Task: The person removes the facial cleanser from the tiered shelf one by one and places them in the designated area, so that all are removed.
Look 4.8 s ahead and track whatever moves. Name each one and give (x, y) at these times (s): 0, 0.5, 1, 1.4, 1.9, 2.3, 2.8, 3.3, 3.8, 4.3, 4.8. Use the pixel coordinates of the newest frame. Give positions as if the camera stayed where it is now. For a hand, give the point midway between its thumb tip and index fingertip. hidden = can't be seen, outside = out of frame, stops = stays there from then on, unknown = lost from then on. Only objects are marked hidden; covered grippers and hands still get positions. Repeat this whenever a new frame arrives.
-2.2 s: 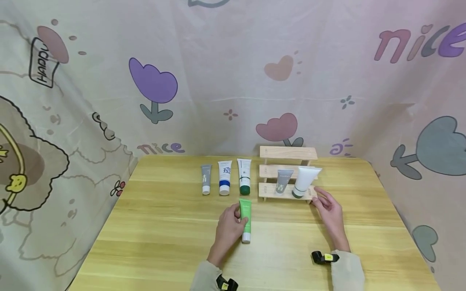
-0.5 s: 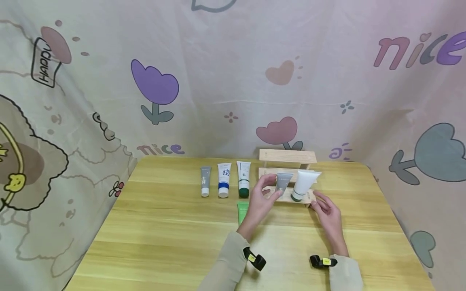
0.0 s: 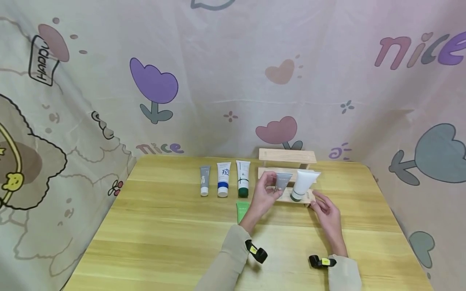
grey cleanser tube with white cap: (282, 183) (281, 183) (276, 187) (269, 191) (260, 193) (251, 195) (239, 202) (230, 213) (223, 221) (222, 223) (222, 225)
left hand: (277, 185) (277, 185) (272, 186) (264, 189) (253, 189) (244, 192) (231, 199) (221, 207) (216, 216) stops

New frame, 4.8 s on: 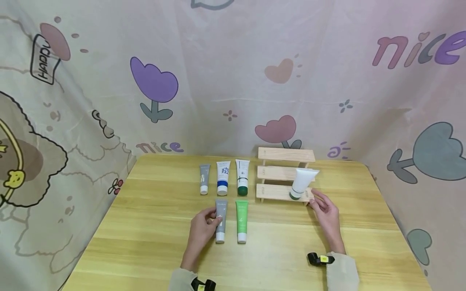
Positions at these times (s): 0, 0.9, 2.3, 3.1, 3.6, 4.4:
large white cleanser tube with green cap: (302, 183) (302, 183) (302, 183) (302, 182) (300, 187) (272, 194)
left hand: (214, 215) (239, 206) (294, 185) (298, 183) (296, 186) (266, 189)

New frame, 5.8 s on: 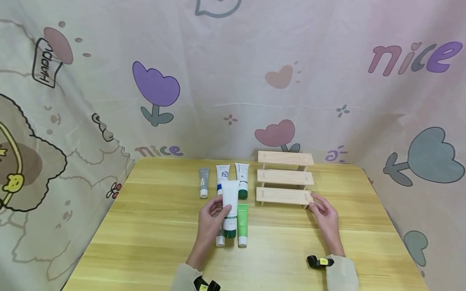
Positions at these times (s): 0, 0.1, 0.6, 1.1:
large white cleanser tube with green cap: (230, 209) (228, 209) (218, 214) (205, 219)
left hand: (222, 202) (220, 204) (209, 207) (196, 213)

